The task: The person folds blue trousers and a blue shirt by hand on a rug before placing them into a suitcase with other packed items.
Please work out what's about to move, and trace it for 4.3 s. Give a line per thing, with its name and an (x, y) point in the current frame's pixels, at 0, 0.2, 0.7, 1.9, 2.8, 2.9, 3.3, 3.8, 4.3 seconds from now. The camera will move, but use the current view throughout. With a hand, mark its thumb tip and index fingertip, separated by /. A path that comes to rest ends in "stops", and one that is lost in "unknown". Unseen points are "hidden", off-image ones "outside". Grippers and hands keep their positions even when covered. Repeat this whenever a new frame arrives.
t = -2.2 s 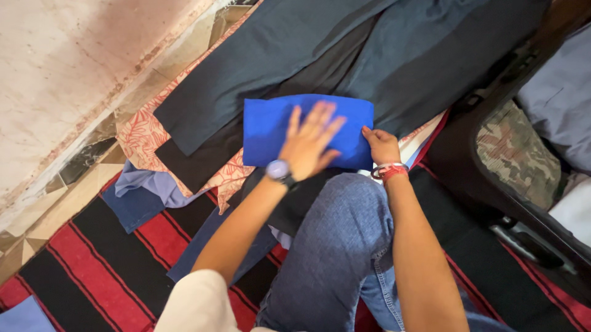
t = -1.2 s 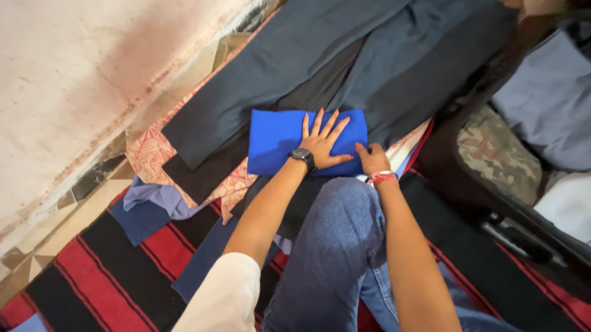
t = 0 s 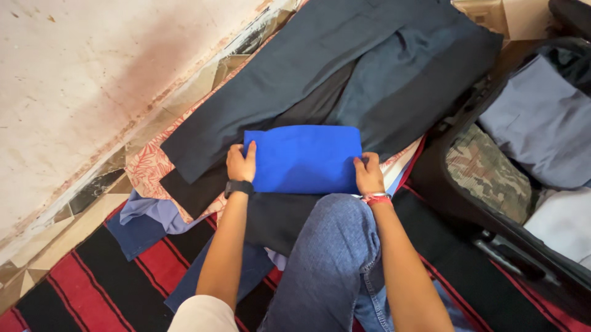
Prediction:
folded royal blue garment: (303, 160) (304, 160) (307, 162) (554, 194) (528, 182) (528, 183) (532, 182) (520, 182) (531, 183)
left hand: (253, 144)/(242, 146) (251, 148)/(251, 156) (257, 155)/(244, 143) (495, 159)/(502, 135) (474, 145)/(480, 128) (473, 146)/(478, 128) (485, 145)/(492, 125) (447, 177)/(492, 142) (471, 199)/(522, 139)
right hand: (355, 157)/(361, 157) (351, 159)/(357, 160) (353, 164)/(366, 157) outside (578, 235)/(570, 231) (581, 233)/(570, 233) (569, 234)/(568, 231) (564, 239)/(562, 233) (537, 238)/outside

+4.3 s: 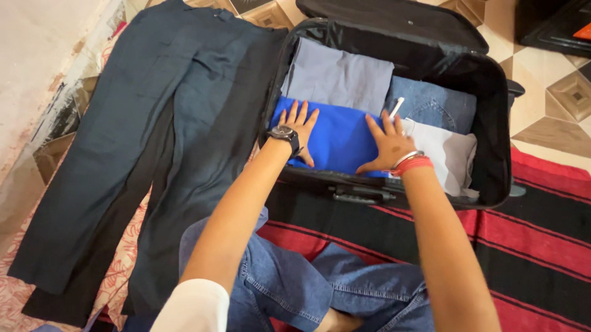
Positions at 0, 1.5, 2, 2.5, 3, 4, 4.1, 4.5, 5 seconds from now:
folded royal blue garment: (338, 137) (324, 137) (318, 135) (313, 132) (323, 134) (326, 134) (326, 134) (327, 133) (314, 130)
left hand: (310, 169)/(318, 108) (314, 167)/(304, 115) (306, 159)/(287, 149) (311, 156)/(294, 168) (310, 195)/(292, 158) (309, 195)/(293, 162) (310, 194)/(293, 162) (309, 191)/(292, 162) (306, 185)/(291, 166)
right hand: (359, 174)/(369, 115) (350, 179)/(361, 127) (349, 176)/(360, 127) (349, 174)/(358, 123) (278, 152)/(284, 113) (277, 148)/(283, 114) (277, 148)/(281, 112) (277, 150)/(279, 113) (311, 165)/(327, 113)

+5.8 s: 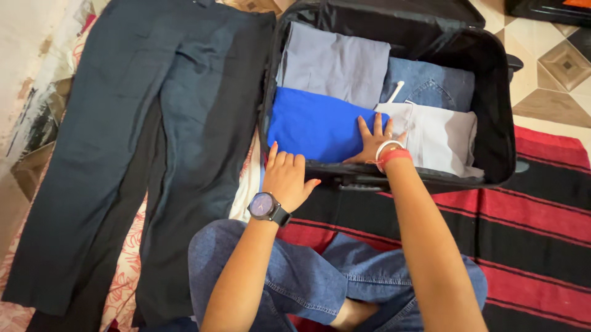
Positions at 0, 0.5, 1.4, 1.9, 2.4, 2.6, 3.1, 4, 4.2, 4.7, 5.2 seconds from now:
left hand: (318, 181)/(301, 164) (322, 183)/(307, 154) (219, 291)/(188, 266) (218, 292)/(188, 268) (213, 291)/(173, 266) (212, 293)/(171, 267) (90, 295)/(70, 293) (14, 303)/(3, 308) (21, 301)/(17, 294) (20, 288)/(24, 283) outside
right hand: (343, 167)/(360, 116) (351, 162)/(363, 114) (242, 189)/(243, 195) (144, 239)/(143, 239) (129, 259)/(158, 254) (131, 249)/(170, 250) (151, 255)/(165, 264) (140, 258)/(169, 264) (133, 259)/(164, 270) stops

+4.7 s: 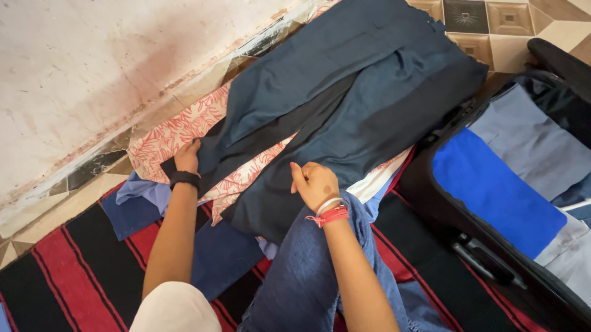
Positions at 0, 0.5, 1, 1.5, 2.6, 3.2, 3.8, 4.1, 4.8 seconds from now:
left hand: (197, 138)/(198, 137) (184, 137)/(177, 146) (204, 135)/(191, 129) (261, 166)/(248, 155) (258, 179)/(266, 173) (267, 183)/(266, 182) (280, 163)/(277, 165) (270, 177)/(270, 176) (262, 187)/(260, 173)
right hand: (291, 166)/(296, 188) (291, 167)/(297, 189) (292, 165)/(297, 187) (292, 164)/(297, 187) (293, 164)/(298, 187) (293, 161)/(297, 185) (274, 191)/(290, 193) (278, 195)/(290, 193) (285, 179)/(297, 181)

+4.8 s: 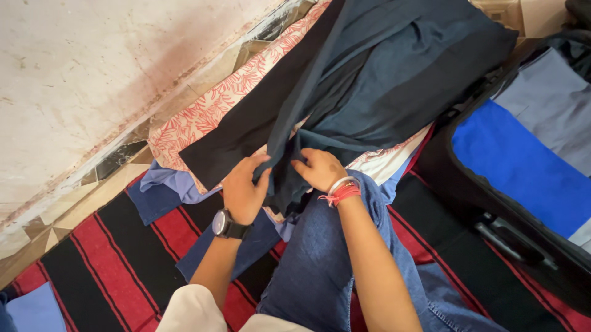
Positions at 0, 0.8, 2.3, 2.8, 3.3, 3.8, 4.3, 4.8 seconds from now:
left hand: (271, 171)/(268, 157) (285, 171)/(283, 158) (226, 170)/(237, 152) (236, 198)/(252, 179) (285, 227)/(295, 208) (294, 239)/(303, 220) (272, 230)/(289, 209) (247, 205)/(255, 199)
right hand: (294, 163)/(307, 165) (295, 163)/(300, 154) (307, 142)/(318, 126) (337, 129)/(354, 124) (339, 119)/(341, 120) (335, 122)/(338, 131) (346, 126)/(350, 127) (335, 129)/(340, 126)

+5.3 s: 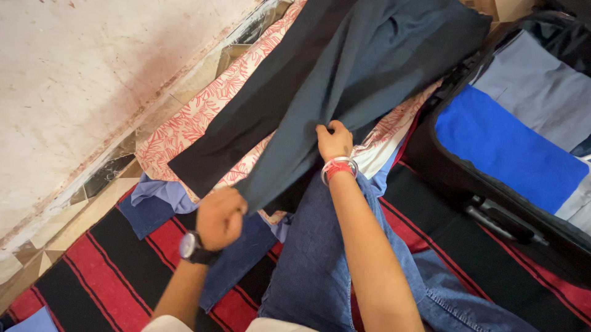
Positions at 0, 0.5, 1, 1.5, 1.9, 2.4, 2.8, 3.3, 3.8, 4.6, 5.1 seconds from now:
dark teal trousers: (355, 74) (338, 84) (317, 96) (291, 124) (294, 119) (301, 115) (314, 101) (330, 94) (320, 98) (295, 116) (299, 115)
left hand: (236, 210)/(239, 211) (189, 195)/(195, 197) (156, 216)/(159, 219) (153, 236)/(158, 238) (180, 182)/(176, 187) (273, 58)/(271, 64) (323, 56)/(328, 40) (321, 52)/(320, 43) (324, 23)/(322, 29) (385, 116)/(391, 89) (398, 86)/(403, 71)
right hand: (318, 126)/(326, 129) (315, 119)/(319, 115) (310, 123)/(329, 123) (313, 121)/(333, 121) (309, 127)/(315, 125) (309, 128)/(317, 124) (311, 127)/(319, 124) (324, 121)/(332, 118) (329, 125)/(332, 118) (352, 123)/(359, 123) (356, 123)/(364, 121)

